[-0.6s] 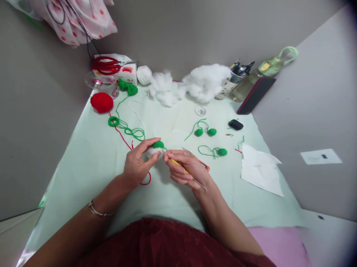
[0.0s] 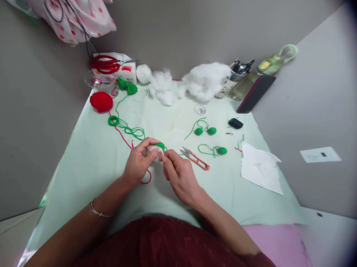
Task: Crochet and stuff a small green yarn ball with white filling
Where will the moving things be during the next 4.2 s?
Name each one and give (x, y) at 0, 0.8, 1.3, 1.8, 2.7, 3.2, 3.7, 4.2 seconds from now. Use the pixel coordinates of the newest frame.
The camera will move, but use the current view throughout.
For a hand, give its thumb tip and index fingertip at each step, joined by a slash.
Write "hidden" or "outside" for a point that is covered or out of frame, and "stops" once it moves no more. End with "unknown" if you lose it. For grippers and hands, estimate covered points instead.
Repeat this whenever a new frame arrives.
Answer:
small green crocheted ball: (160, 146) (154, 142) (160, 146) (163, 142) (157, 144) (158, 144) (160, 145) (160, 150)
yellow crochet hook: (179, 175) (179, 193) (172, 154) (175, 149) (178, 162) (180, 170) (179, 170) hidden
left hand: (159, 149)/(160, 147) (156, 143)/(154, 143) (160, 149)/(160, 143) (158, 145)/(157, 145) (159, 148)/(162, 140) (159, 149)/(159, 139) (161, 150)/(159, 144) (157, 153)/(161, 150)
right hand: (163, 157)/(163, 167) (150, 183)/(148, 198) (164, 152)/(162, 142) (166, 146)/(166, 141) (165, 153)/(159, 162) (164, 155)/(164, 164) (165, 153)/(163, 161) (159, 164)/(161, 170)

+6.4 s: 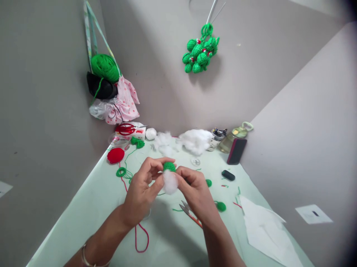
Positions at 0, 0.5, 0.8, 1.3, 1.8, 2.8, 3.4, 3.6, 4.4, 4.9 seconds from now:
small green crocheted ball: (169, 168) (165, 171) (157, 166) (167, 168) (158, 166) (168, 168) (161, 170) (167, 170) (161, 170) (164, 171)
small tuft of white filling: (170, 182) (165, 182) (158, 175) (165, 175) (158, 175) (166, 177) (159, 179) (164, 177) (158, 175) (163, 178)
left hand: (165, 172)/(162, 173) (167, 172)/(158, 171) (158, 166)/(156, 161) (168, 174)/(167, 167) (159, 165)/(159, 161) (169, 172)/(173, 165) (159, 171)/(162, 169) (166, 171)/(170, 168) (164, 170)/(163, 168) (167, 173)/(167, 168)
right hand: (168, 173)/(179, 189) (169, 180)/(172, 195) (161, 181)/(166, 192) (172, 177)/(176, 188) (162, 182)/(160, 190) (173, 173)/(175, 183) (163, 180)/(165, 187) (169, 176)/(174, 186) (163, 173)/(166, 183) (169, 178)/(170, 185)

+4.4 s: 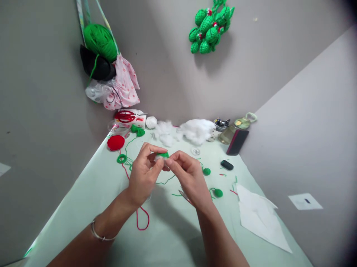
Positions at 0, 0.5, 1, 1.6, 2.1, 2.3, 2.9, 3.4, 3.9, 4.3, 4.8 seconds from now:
right hand: (166, 159)/(168, 168) (171, 164)/(172, 170) (167, 165)/(168, 169) (170, 162)/(174, 173) (161, 168)/(162, 178) (163, 166)/(165, 171) (168, 163)/(170, 172) (164, 164)/(163, 171) (173, 163)/(176, 158) (166, 162)/(168, 171) (164, 168)/(162, 179)

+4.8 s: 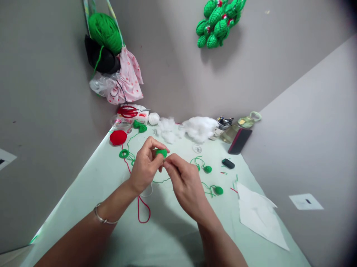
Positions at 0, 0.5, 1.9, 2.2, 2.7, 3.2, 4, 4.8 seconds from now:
small green crocheted ball: (161, 154) (169, 150) (165, 149) (161, 151) (164, 148) (170, 147) (167, 151) (164, 152)
left hand: (167, 155)/(163, 151) (169, 152)/(169, 150) (168, 152)/(166, 144) (165, 149)/(160, 147) (167, 151)/(169, 143) (168, 151)/(177, 142) (172, 154)/(171, 146) (168, 155)/(166, 148)
right hand: (168, 163)/(165, 174) (169, 157)/(173, 166) (170, 158)/(170, 169) (161, 165)/(160, 174) (171, 159)/(176, 163) (173, 152)/(176, 169) (168, 155)/(176, 169) (168, 162)/(174, 174)

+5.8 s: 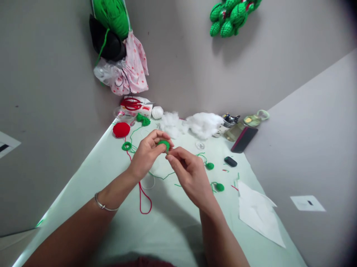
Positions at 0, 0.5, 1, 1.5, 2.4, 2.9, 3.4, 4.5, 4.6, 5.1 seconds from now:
small green crocheted ball: (164, 145) (167, 146) (169, 146) (169, 147) (159, 165) (157, 167) (156, 170) (160, 175) (160, 174) (158, 171)
yellow crochet hook: hidden (186, 163) hidden hidden hidden (175, 198) (175, 203) (166, 202) (166, 201) (176, 197)
left hand: (168, 146)/(167, 141) (172, 145)/(173, 145) (177, 146)/(178, 145) (174, 148)/(177, 141) (161, 165)/(161, 160) (160, 168)/(161, 161) (159, 172)/(157, 166) (163, 174)/(160, 173) (163, 174)/(161, 172) (162, 174)/(158, 167)
right hand: (170, 157)/(171, 167) (192, 147)/(193, 147) (177, 150)/(178, 158) (176, 154)/(176, 165) (184, 161)/(179, 160) (168, 178)/(166, 184) (163, 182)/(156, 187) (161, 191)/(156, 191) (160, 190)/(156, 190) (166, 185)/(161, 192)

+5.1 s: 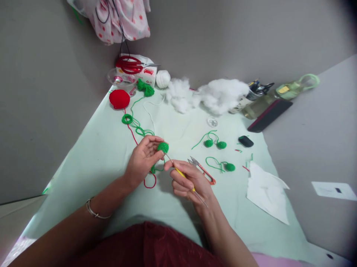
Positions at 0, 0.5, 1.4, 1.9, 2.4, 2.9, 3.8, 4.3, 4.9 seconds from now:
small green crocheted ball: (163, 148) (161, 147) (165, 151) (166, 153) (168, 155) (160, 142) (176, 181) (181, 194) (172, 171)
yellow crochet hook: (185, 178) (184, 176) (186, 181) (185, 182) (179, 191) (181, 173) (185, 146) stops
green crocheted ring: (127, 119) (127, 119) (127, 119) (127, 119) (127, 119) (127, 119) (127, 119) (127, 119) (137, 124)
left hand: (167, 151)/(163, 143) (164, 152)/(163, 143) (167, 156)/(169, 147) (166, 155)/(171, 150) (169, 157)/(172, 153) (162, 144)/(158, 136) (186, 188)/(179, 172) (189, 187)/(189, 192) (179, 167)/(177, 166)
right hand: (173, 164)/(167, 171) (171, 163)/(163, 163) (173, 165)/(163, 166) (173, 162)/(166, 166) (168, 167)/(166, 173) (185, 157)/(178, 154) (179, 225)/(180, 239) (253, 197)/(239, 215) (252, 177)/(236, 194)

